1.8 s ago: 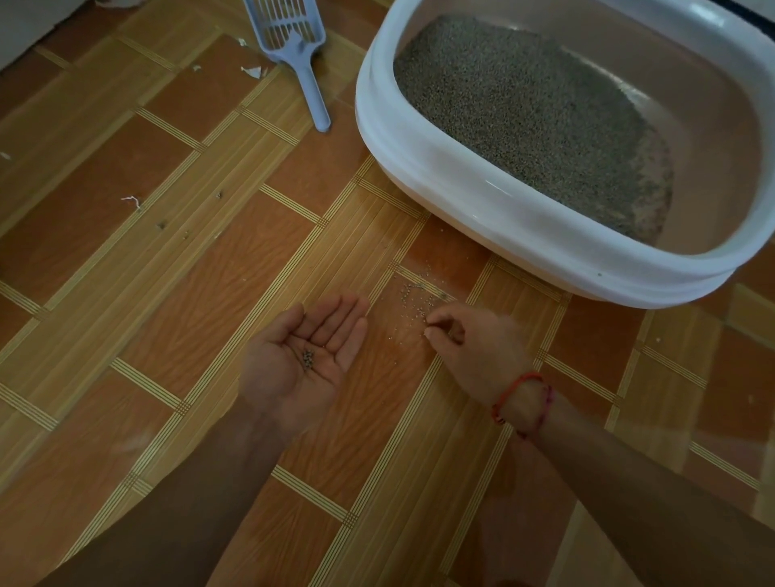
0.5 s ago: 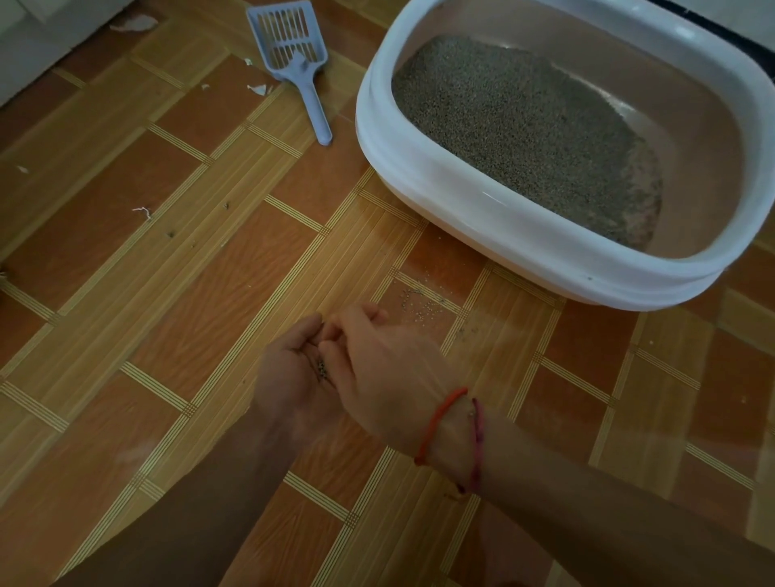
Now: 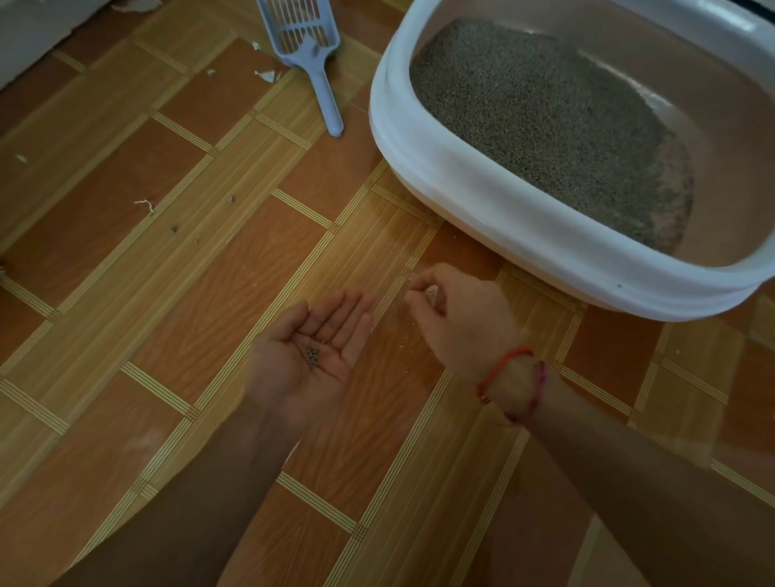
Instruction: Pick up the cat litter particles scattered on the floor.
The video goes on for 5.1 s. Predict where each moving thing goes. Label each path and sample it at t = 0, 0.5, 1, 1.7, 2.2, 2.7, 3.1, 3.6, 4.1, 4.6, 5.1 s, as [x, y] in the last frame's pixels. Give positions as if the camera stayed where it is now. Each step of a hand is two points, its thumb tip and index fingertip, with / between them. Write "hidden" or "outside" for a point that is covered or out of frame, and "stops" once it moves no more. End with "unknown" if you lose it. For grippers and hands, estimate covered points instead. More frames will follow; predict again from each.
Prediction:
left hand: [319, 299]/[356, 297] [316, 300]/[352, 298] [316, 302]/[357, 296] [307, 299]/[344, 295] [310, 299]/[346, 294] [316, 303]/[356, 299] [324, 307]/[372, 301] [325, 301]/[364, 298] [324, 303]/[362, 297] stops
right hand: [410, 286]/[408, 289] [405, 273]/[403, 277] [348, 297]/[348, 299] [426, 290]/[418, 290] [416, 288]/[412, 296] [367, 303]/[365, 307] [333, 335]/[331, 336] [449, 261]/[442, 240] [448, 256]/[447, 231] [442, 278]/[432, 272] [437, 272]/[439, 279]

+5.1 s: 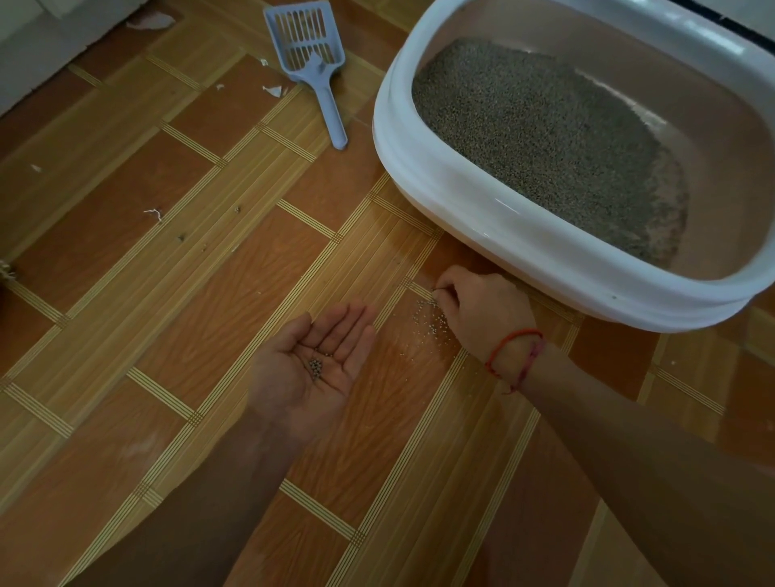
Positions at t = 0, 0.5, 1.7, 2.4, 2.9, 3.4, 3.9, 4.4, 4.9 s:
small bunch of gray cat litter granules: [315, 367] [318, 373] [325, 370] [337, 372] [331, 369] [328, 370] [327, 368] stops
left hand: [321, 312]/[358, 308] [323, 316]/[362, 313] [332, 313]/[368, 311] [342, 318]/[390, 317] [339, 316]/[377, 315] [333, 317]/[371, 315] [332, 316]/[369, 313] stops
right hand: [437, 283]/[439, 289] [372, 312]/[371, 318] [454, 320]/[452, 317] [351, 345]/[347, 343] [428, 320]/[419, 321] [432, 324]/[424, 331] [385, 330]/[384, 331] [406, 315]/[405, 316] [416, 298]/[421, 295]

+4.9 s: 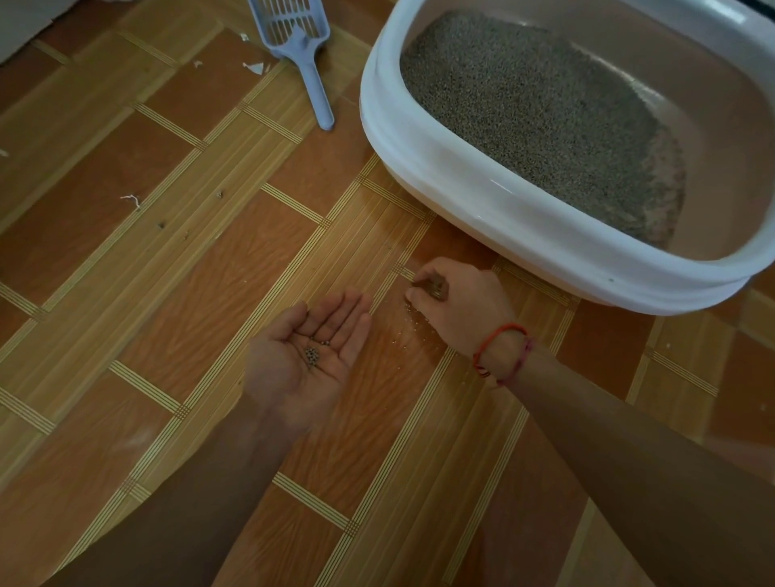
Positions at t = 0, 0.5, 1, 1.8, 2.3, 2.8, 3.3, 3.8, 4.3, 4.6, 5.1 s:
right hand: [408, 284]/[413, 281] [410, 289]/[410, 294] [390, 287]/[391, 294] [324, 336]/[319, 321] [407, 283]/[409, 284] [411, 286]/[408, 294] [389, 283]/[391, 292] [326, 319]/[325, 320] [394, 294]/[389, 299] [390, 292]/[388, 299] [311, 333]/[317, 329]

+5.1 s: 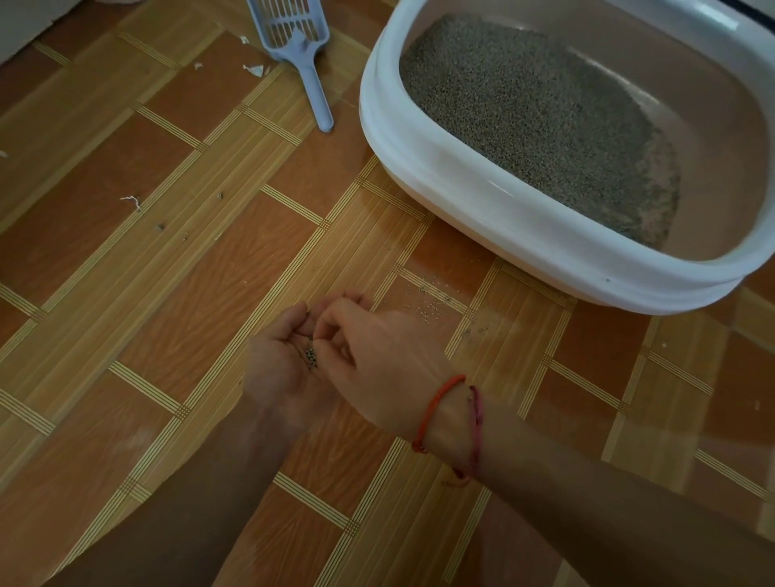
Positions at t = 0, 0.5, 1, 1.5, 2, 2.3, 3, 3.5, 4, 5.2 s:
right hand: [312, 333]/[318, 328] [405, 289]/[401, 295] [405, 296]/[405, 302] [375, 297]/[376, 300] [324, 336]/[325, 330] [440, 297]/[435, 297] [430, 294]/[433, 301] [426, 290]/[427, 297] [321, 342]/[322, 339] [428, 290]/[425, 300]

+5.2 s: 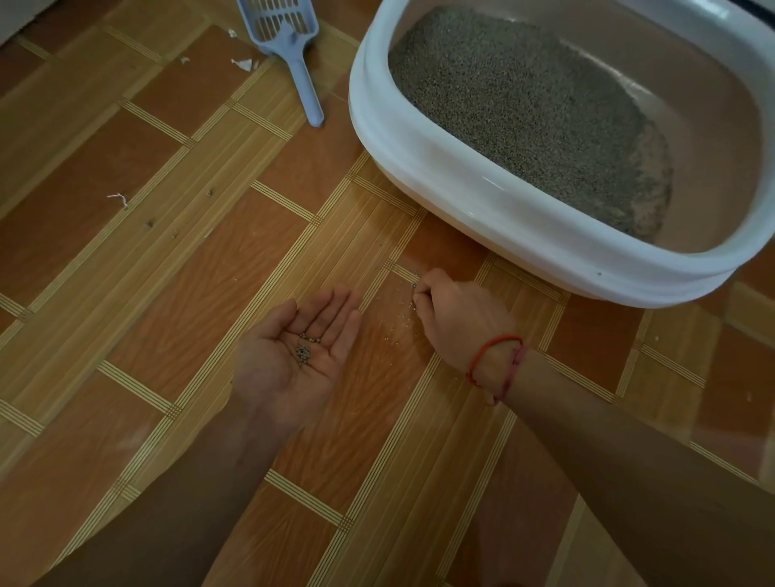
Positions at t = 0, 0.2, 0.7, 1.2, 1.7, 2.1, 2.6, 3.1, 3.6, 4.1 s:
left hand: [307, 298]/[344, 293] [306, 299]/[343, 294] [311, 301]/[356, 298] [310, 299]/[347, 295] [309, 300]/[346, 295] [308, 308]/[349, 304] [318, 309]/[365, 302] [315, 304]/[353, 302] stops
right hand: [420, 285]/[418, 296] [377, 292]/[376, 298] [333, 322]/[329, 317] [430, 295]/[427, 295] [428, 291]/[430, 300] [352, 315]/[354, 319] [325, 341]/[327, 338] [461, 327]/[465, 324] [460, 321]/[461, 324] [432, 314]/[434, 322]

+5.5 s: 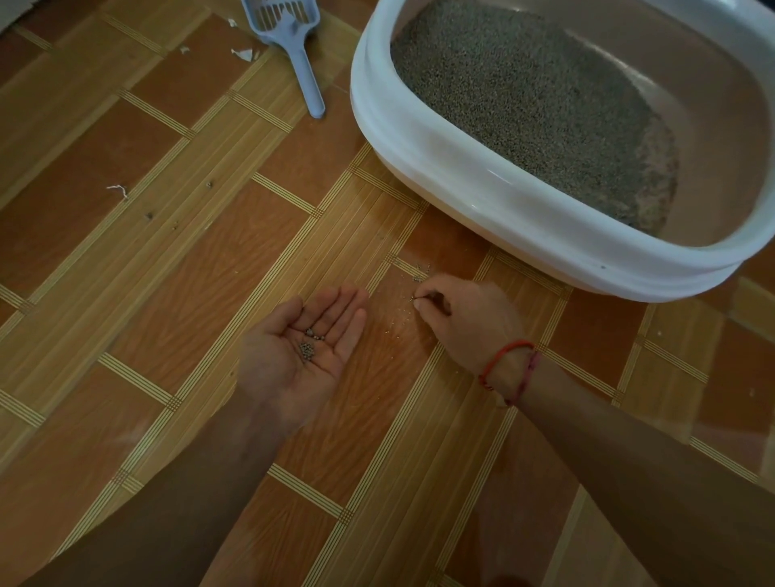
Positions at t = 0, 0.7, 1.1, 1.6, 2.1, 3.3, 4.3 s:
small bunch of gray cat litter granules: [305, 349] [306, 350] [314, 362] [313, 354] [304, 351] stops
left hand: [313, 297]/[351, 291] [311, 301]/[349, 295] [327, 311]/[373, 304] [320, 302]/[370, 298] [312, 299]/[348, 295] [310, 304]/[349, 301] [312, 297]/[350, 293]
right hand: [418, 292]/[413, 299] [392, 289]/[396, 294] [315, 319]/[322, 319] [321, 324]/[328, 317] [433, 286]/[433, 281] [348, 310]/[353, 314] [413, 288]/[412, 290]

